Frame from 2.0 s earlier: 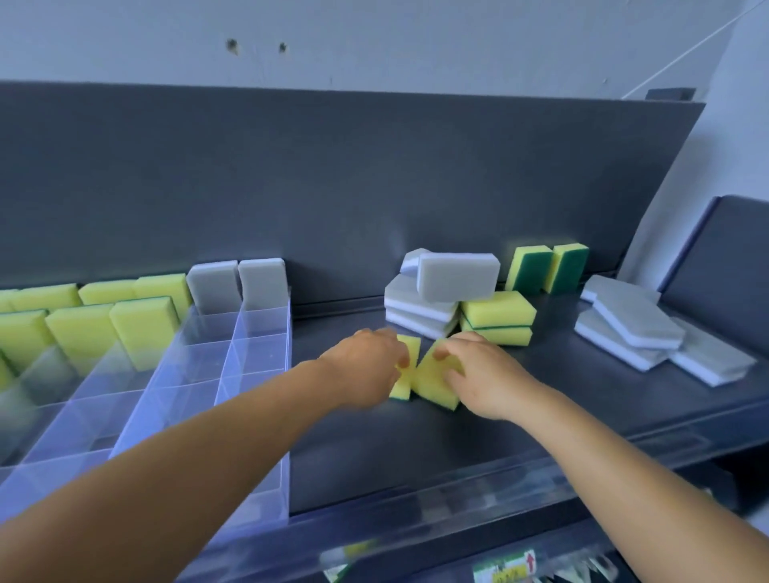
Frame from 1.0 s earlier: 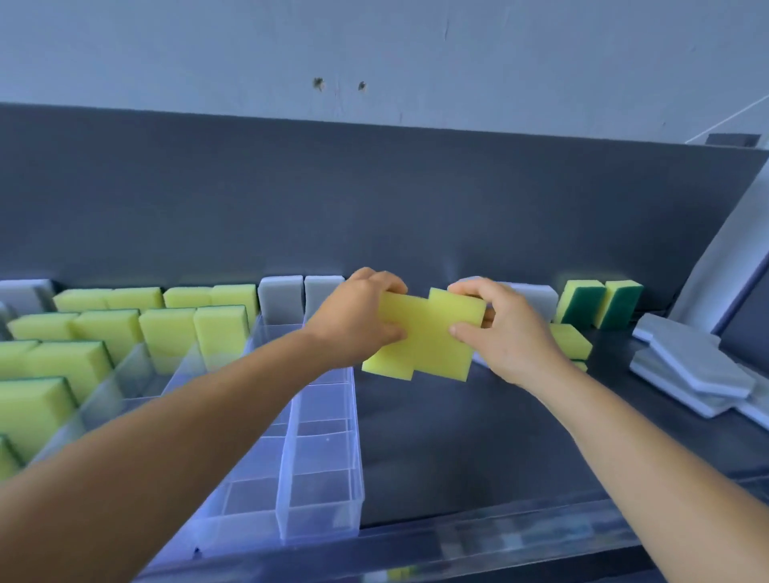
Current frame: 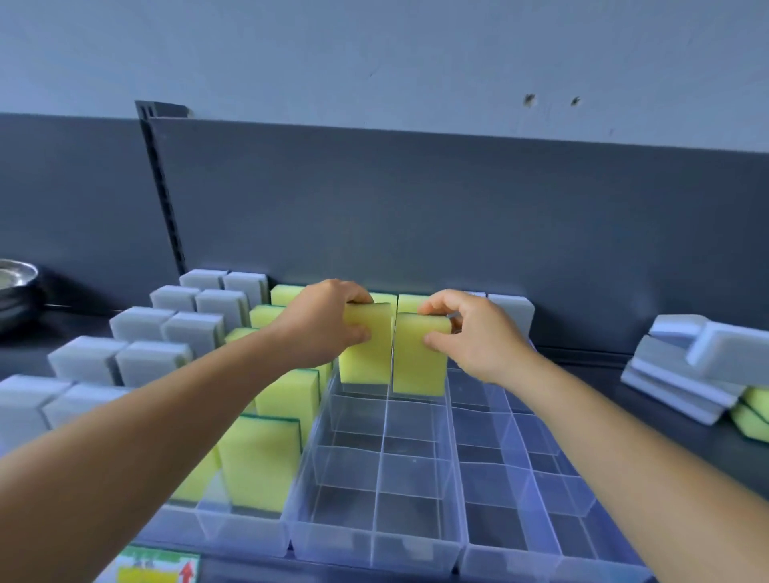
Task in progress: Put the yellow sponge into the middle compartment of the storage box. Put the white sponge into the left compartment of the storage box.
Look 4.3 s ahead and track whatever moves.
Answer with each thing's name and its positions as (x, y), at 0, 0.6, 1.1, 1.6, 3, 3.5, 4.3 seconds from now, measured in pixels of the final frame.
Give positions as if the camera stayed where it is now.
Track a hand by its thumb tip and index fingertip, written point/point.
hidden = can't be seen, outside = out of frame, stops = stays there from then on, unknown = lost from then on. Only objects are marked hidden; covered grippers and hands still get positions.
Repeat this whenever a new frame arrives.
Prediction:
yellow sponge with green backing: (367, 344) (362, 374) (382, 371) stops
yellow sponge with green backing: (421, 355) (415, 377) (420, 371) stops
white-grey sponge: (676, 327) (676, 327) (676, 327) (676, 327) (703, 331) (630, 326) (475, 327)
white-grey sponge: (732, 355) (732, 355) (732, 355) (732, 355) (729, 348) (676, 325) (519, 329)
left hand: (370, 329)/(371, 296) (368, 365)/(367, 336) (458, 362)/(456, 311) (638, 380)/(632, 323) (701, 368)/(684, 347) (647, 339)/(620, 249) (474, 317)/(482, 283)
right hand: (422, 336)/(414, 310) (420, 367)/(414, 341) (478, 365)/(480, 304) (677, 382)/(676, 325) (767, 340)/outside (697, 326)/(703, 270) (541, 313)/(527, 291)

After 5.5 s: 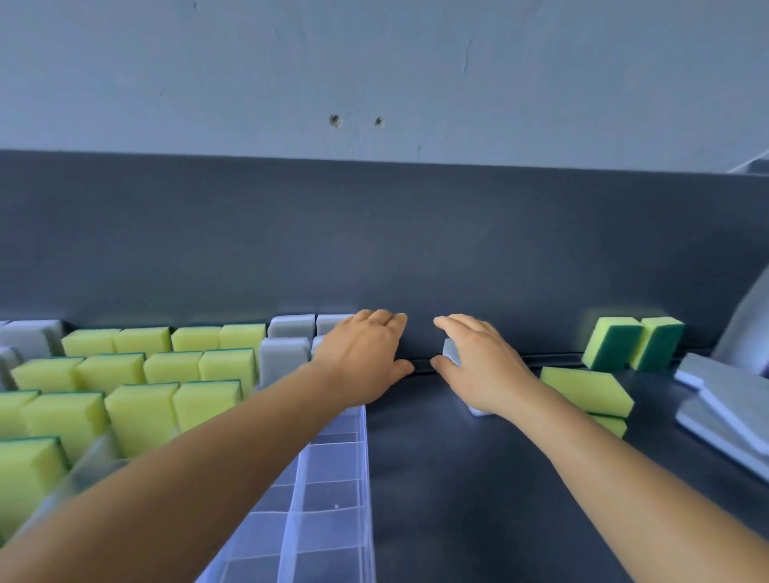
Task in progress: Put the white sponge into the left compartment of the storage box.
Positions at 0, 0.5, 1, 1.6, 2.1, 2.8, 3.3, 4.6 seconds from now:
white-grey sponge: (452, 351) (452, 351) (462, 363) (474, 409) (449, 421) (274, 418) (248, 387) (275, 396)
white-grey sponge: (477, 409) (477, 409) (481, 402) (499, 395) (488, 403) (333, 377) (330, 380) hidden
left hand: (417, 355)/(407, 304) (483, 367)/(462, 348) (471, 383)/(437, 342) (472, 423)/(466, 345) (448, 401)/(460, 334) (273, 388)/(296, 363) (245, 370)/(255, 333) (381, 404)/(374, 343)
right hand: (432, 348)/(435, 308) (504, 356)/(510, 351) (484, 367)/(488, 371) (488, 359)/(484, 327) (473, 361)/(489, 358) (308, 357)/(311, 351) (341, 346)/(331, 343) (394, 406)/(410, 348)

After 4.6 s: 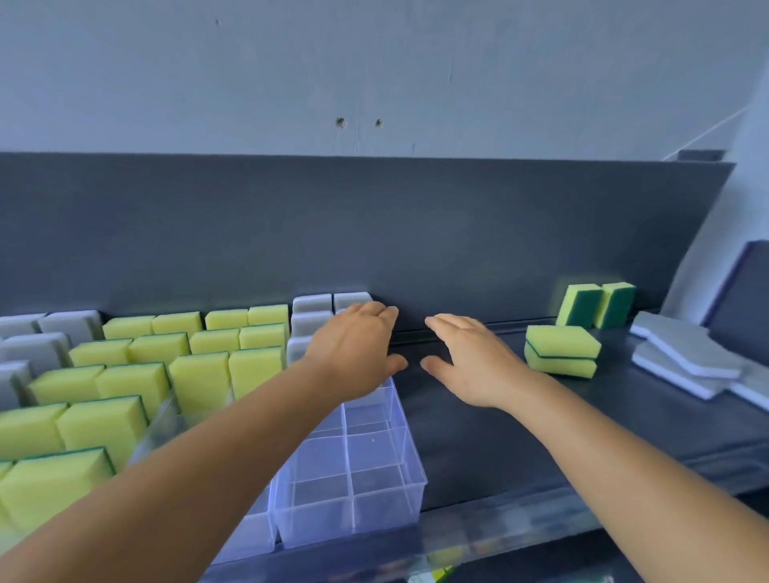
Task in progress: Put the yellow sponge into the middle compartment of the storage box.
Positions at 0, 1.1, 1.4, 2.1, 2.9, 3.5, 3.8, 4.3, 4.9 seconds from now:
yellow sponge with green backing: (560, 364) (569, 362) (556, 361) (466, 346) (171, 396) (184, 433) (185, 424) stops
yellow sponge with green backing: (562, 341) (547, 339) (545, 336) (487, 336) (264, 378) (249, 423) (246, 412) stops
left hand: (410, 350)/(397, 305) (544, 366)/(523, 366) (541, 345)/(509, 330) (453, 325)/(446, 312) (166, 368)/(188, 332) (174, 413)/(194, 380) (204, 415)/(213, 353) (396, 369)/(387, 326) (579, 328)/(562, 289)
right hand: (419, 352)/(425, 309) (563, 355)/(558, 332) (547, 357)/(562, 342) (478, 328)/(471, 296) (260, 354)/(265, 326) (237, 405)/(244, 373) (239, 408)/(253, 353) (406, 370)/(412, 311) (593, 326)/(587, 288)

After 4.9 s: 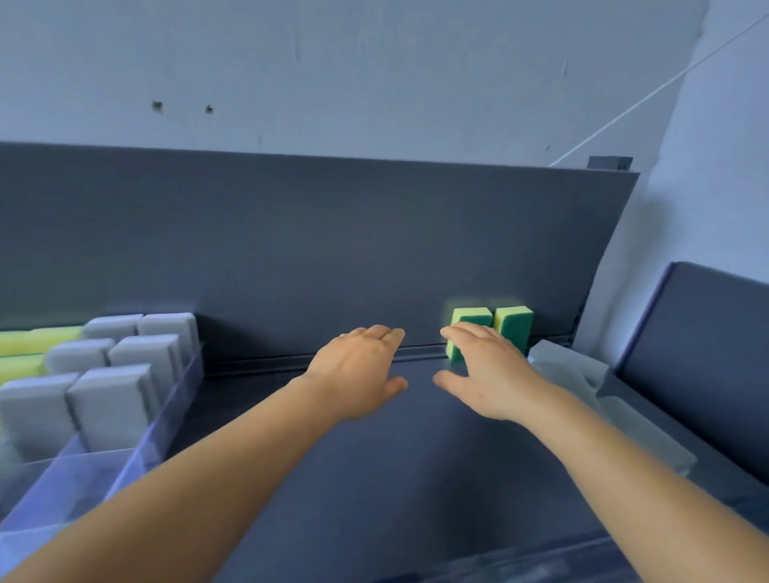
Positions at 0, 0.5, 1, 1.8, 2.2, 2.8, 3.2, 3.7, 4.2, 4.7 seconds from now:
yellow sponge with green backing: (470, 325) (471, 336) (457, 345) (337, 429) (321, 424) (169, 428) outside outside outside outside
yellow sponge with green backing: (513, 327) (506, 333) (488, 346) (373, 432) (363, 427) (243, 413) outside outside outside outside
left hand: (411, 370)/(407, 319) (470, 341)/(476, 299) (442, 334)/(451, 314) (321, 428)/(317, 400) (301, 443)/(297, 362) (156, 428)/(166, 352) outside outside outside outside
right hand: (430, 368)/(439, 318) (514, 334)/(509, 296) (505, 335)/(491, 320) (362, 427)/(372, 407) (359, 432)/(370, 366) (228, 405)/(213, 351) outside outside outside outside

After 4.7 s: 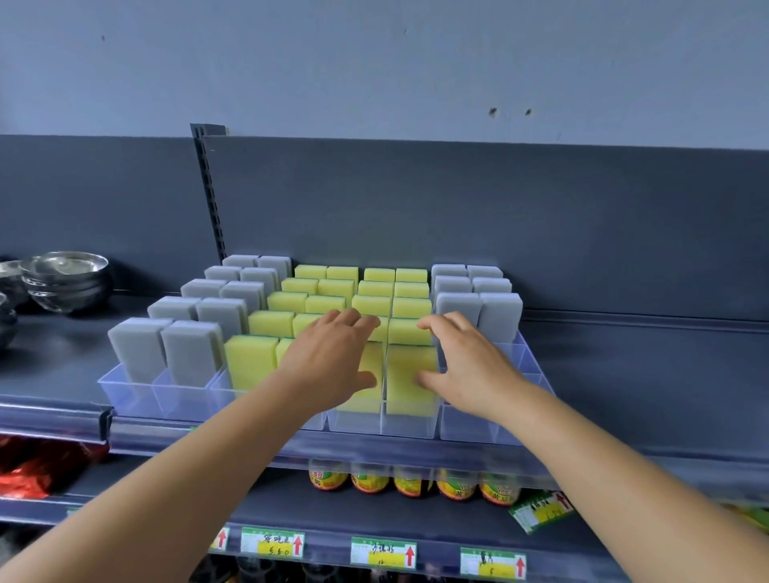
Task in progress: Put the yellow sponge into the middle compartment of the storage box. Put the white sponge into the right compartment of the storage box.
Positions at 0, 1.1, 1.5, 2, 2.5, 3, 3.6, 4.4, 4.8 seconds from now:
white-grey sponge: outside outside outside outside (717, 334) (674, 318) (506, 317) (472, 340) (487, 337)
white-grey sponge: outside outside outside outside (751, 346) (722, 347) (574, 316) (509, 344) (517, 336)
left hand: (382, 370)/(383, 308) outside outside outside/(734, 343) (756, 342)/(697, 304) (684, 307)/(664, 294) (484, 296)/(496, 295) (452, 327)/(455, 324) (544, 334)/(527, 303)
right hand: (410, 371)/(413, 317) outside outside outside (767, 360)/outside (727, 341)/(730, 308) (584, 302)/(581, 273) (514, 334)/(505, 307) (566, 335)/(575, 285)

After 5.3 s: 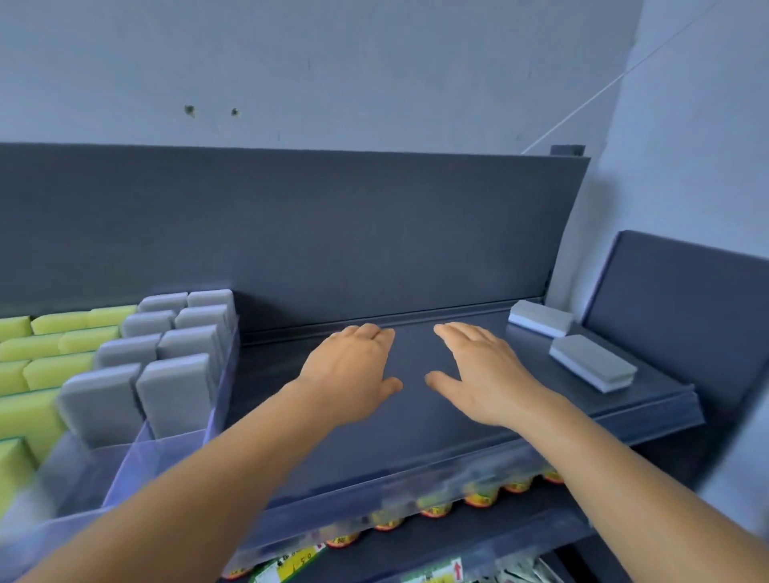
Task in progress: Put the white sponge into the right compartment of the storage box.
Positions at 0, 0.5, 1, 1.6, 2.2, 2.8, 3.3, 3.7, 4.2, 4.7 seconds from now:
white-grey sponge: (541, 319) (541, 319) (535, 321) (512, 348) (454, 331) (300, 341) (116, 392) (79, 432) (96, 460) (96, 473)
white-grey sponge: (592, 362) (566, 356) (587, 343) (544, 344) (498, 330) (361, 330) (190, 377) (162, 414) (160, 446) (153, 449)
left hand: (405, 373)/(392, 334) (532, 354)/(522, 311) (563, 331)/(558, 308) (528, 333)/(515, 319) (467, 333)/(454, 283) (296, 332)/(295, 288) (94, 381)/(108, 325) (55, 421)/(77, 359) (72, 453)/(82, 416) (79, 453)/(109, 394)
right hand: (423, 367)/(434, 315) (562, 358)/(563, 327) (591, 347)/(606, 324) (545, 322)/(558, 319) (503, 323)/(497, 282) (361, 316)/(352, 276) (186, 358)/(176, 313) (158, 396)/(149, 353) (159, 433)/(155, 388) (163, 430)/(155, 397)

